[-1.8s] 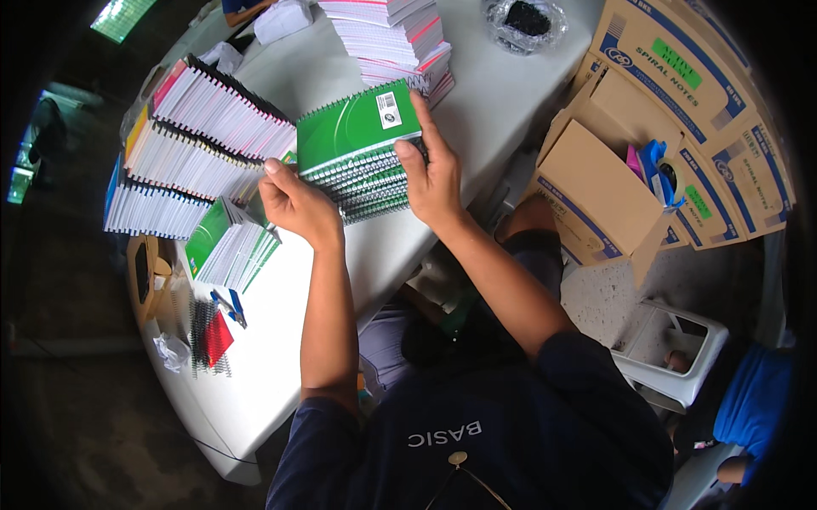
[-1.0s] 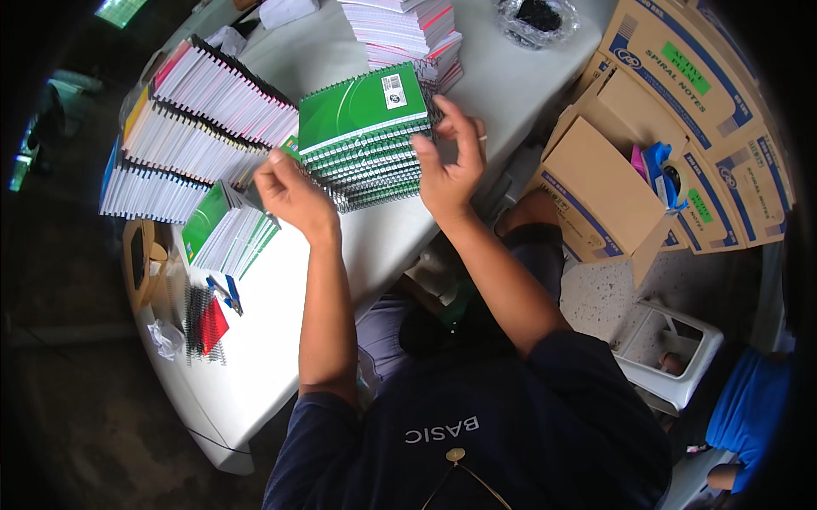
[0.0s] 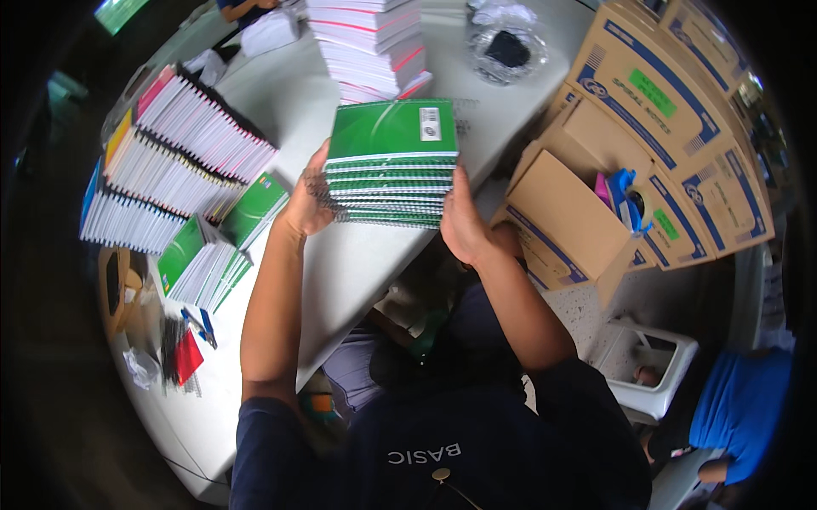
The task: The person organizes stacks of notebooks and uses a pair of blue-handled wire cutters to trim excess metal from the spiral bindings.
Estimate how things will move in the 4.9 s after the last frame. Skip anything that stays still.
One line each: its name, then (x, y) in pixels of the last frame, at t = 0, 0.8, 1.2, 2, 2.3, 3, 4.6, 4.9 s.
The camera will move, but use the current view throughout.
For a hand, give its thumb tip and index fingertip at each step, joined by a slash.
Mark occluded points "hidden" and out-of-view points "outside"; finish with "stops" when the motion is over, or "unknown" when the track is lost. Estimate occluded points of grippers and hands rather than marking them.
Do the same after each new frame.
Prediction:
green notebook: (255, 209) (270, 274) (295, 278) (292, 288) (293, 283) hidden (321, 318) (317, 312)
black spiral coil: hidden hidden hidden (165, 342) (218, 345) (233, 332) (273, 310) (289, 303)
left hand: (324, 139)/(361, 143) (226, 293)/(233, 271) (285, 294)/(276, 276) (174, 339)/(170, 346) (204, 320)/(213, 326) (229, 292)/(247, 318) (362, 357)/(305, 305) (378, 367)/(319, 316)
right hand: (467, 157)/(423, 152) (303, 282)/(286, 268) (309, 283)/(301, 266) (312, 285)/(291, 275) (311, 282)/(291, 272) unknown

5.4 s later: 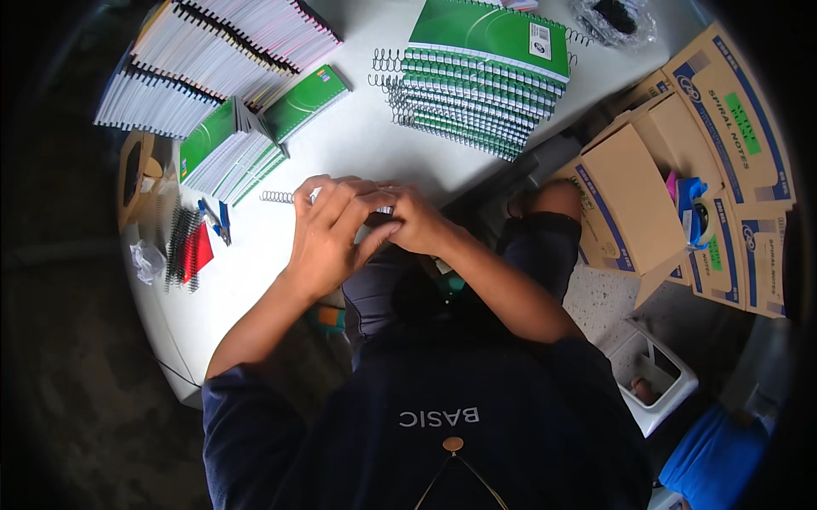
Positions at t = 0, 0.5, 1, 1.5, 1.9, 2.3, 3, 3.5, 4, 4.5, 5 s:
green notebook: (351, 201) (347, 202) (488, 25) (476, 40) (477, 36) stops
green notebook: (305, 102) (305, 102) (305, 102) (305, 102) (305, 102) (300, 97) (342, 181) (338, 183) (341, 177) stops
black spiral coil: (325, 198) (327, 202) (474, 51) (461, 67) (456, 57) stops
black spiral coil: hidden hidden hidden hidden hidden hidden hidden (175, 245) (262, 219) (261, 221) (255, 221)
left hand: (391, 227)/(385, 193) (378, 215)/(382, 192) (446, 54)/(428, 15) (361, 20)/(381, 54) (341, 10)/(352, 24) (310, 117)/(301, 115) (312, 202)/(307, 180) (185, 238)/(178, 238) (270, 195)/(282, 212) (275, 175)/(289, 204) (278, 164)/(276, 202)
right hand: (362, 220)/(351, 206) (363, 215)/(355, 198) (574, 83)/(563, 37) (517, 78)/(549, 55) (523, 76)/(562, 54) (396, 196)/(403, 141) (355, 187)/(349, 173) (355, 184)/(337, 167) (363, 180)/(341, 162) stops

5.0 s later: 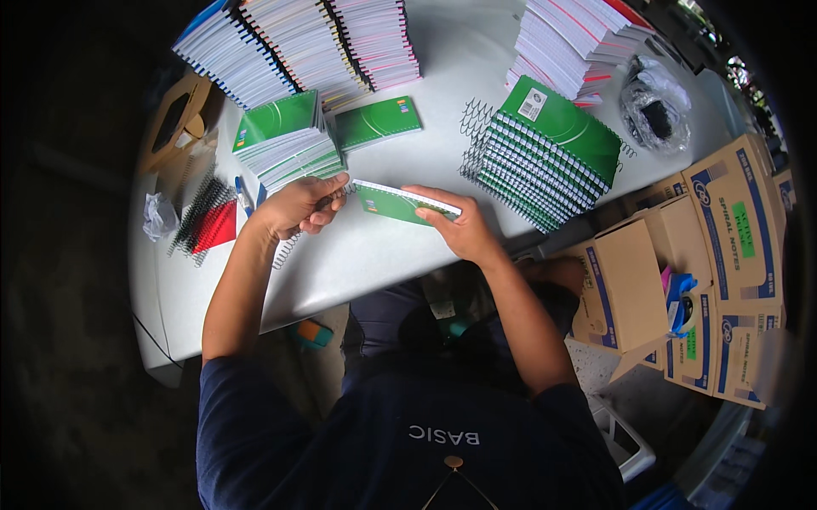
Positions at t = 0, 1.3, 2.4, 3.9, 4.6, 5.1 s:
green notebook: (403, 204) (387, 261) (404, 251) (542, 48) (563, 119) (563, 119)
green notebook: (377, 121) (377, 121) (377, 121) (377, 121) (377, 121) (387, 152)
black spiral coil: (304, 217) (327, 236) (364, 230) (593, 63) (581, 99) (581, 99)
left hand: (344, 171)/(330, 206) (398, 319)/(362, 246) (438, 286)/(408, 209) (545, 98)/(541, 65) (402, 79)/(394, 68) (351, 125)/(376, 134)
right hand: (418, 211)/(406, 190) (406, 263)/(389, 243) (397, 265)/(389, 236) (627, 181)/(646, 153) (620, 203)/(663, 190) (412, 224)/(407, 173)

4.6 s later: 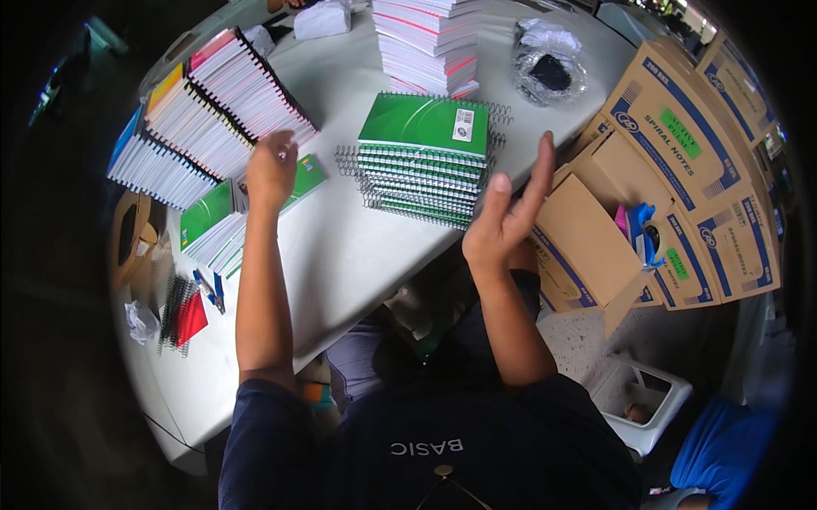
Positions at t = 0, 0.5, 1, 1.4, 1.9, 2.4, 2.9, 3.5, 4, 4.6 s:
green notebook: (299, 178) (307, 211) (331, 256) (335, 267) (338, 257) (335, 261) (337, 275) (345, 304) (338, 310) (324, 273)
black spiral coil: hidden hidden hidden (243, 295) (256, 285) (246, 284) (258, 274) (277, 297) (294, 303) (286, 264)
left hand: (292, 145)/(284, 137) (255, 206)/(281, 204) (300, 266)/(296, 249) (251, 300)/(244, 284) (249, 284)/(258, 292) (267, 270)/(262, 268) (329, 317)/(280, 267) (372, 360)/(328, 306) (330, 291)/(278, 242) (248, 176)/(165, 155)
right hand: (495, 174)/(540, 139) (330, 270)/(303, 230) (333, 258)/(323, 241) (333, 274)/(316, 263) (334, 263)/(320, 249) (335, 266)/(321, 253) (338, 279)/(324, 266) (348, 308)/(323, 295) (347, 312)/(325, 300) (328, 285)/(317, 268)

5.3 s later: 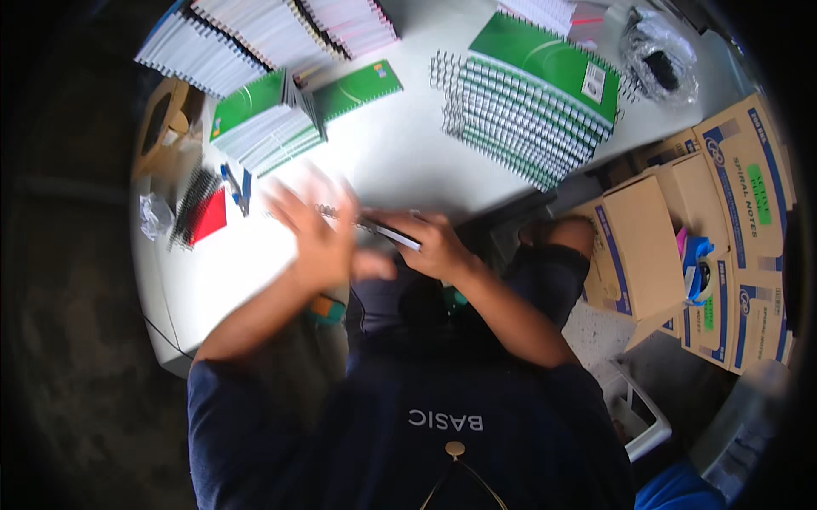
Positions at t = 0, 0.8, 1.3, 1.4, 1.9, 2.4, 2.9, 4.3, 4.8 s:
green notebook: (378, 229) (394, 203) (396, 196) (389, 198) (588, 55) (565, 64) (573, 70) (549, 60) (549, 60)
green notebook: (356, 89) (356, 89) (356, 89) (356, 89) (356, 89) (356, 89) (356, 89) (353, 178) (384, 178)
black spiral coil: (334, 213) (371, 195) (375, 190) (371, 198) (573, 80) (545, 86) (542, 93) (525, 80) (525, 80)
left hand: (396, 281)/(345, 198) (411, 225)/(423, 195) (410, 205)/(427, 195) (411, 210)/(422, 197) (510, 85)/(502, 45) (441, 15)/(449, 51) (425, 26)/(430, 50) (329, 198)/(321, 173) (257, 180)/(251, 166)
right hand: (392, 234)/(368, 208) (394, 217)/(385, 195) (391, 209)/(391, 198) (391, 212)/(392, 201) (606, 135)/(607, 94) (571, 111)/(615, 97) (552, 105)/(594, 93) (389, 194)/(403, 180) (391, 182)/(381, 167)

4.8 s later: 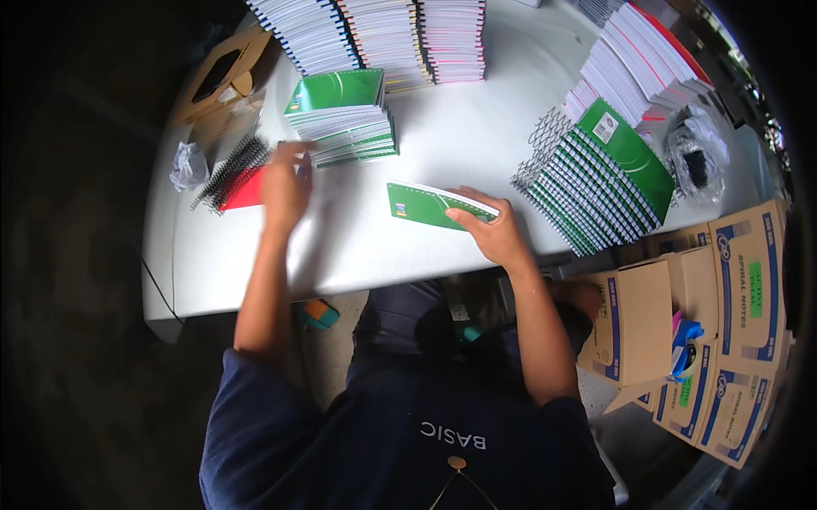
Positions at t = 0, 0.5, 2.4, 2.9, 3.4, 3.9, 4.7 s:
green notebook: (439, 207) (446, 207) (431, 241) (430, 247) (425, 267) (432, 256) (432, 226)
black spiral coil: hidden (218, 168) (338, 215) (345, 200) (363, 227) (381, 218) (412, 210)
left hand: (314, 170)/(313, 156) (228, 154)/(223, 154) (376, 228)/(376, 200) (410, 319)/(400, 243) (431, 276)/(385, 185) (441, 317)/(446, 242) (456, 257)/(467, 233)
right hand: (448, 212)/(442, 195) (456, 212)/(448, 194) (438, 248)/(434, 224) (437, 255)/(432, 233) (426, 263)/(419, 242) (427, 264)/(426, 236) (425, 243)/(425, 228)

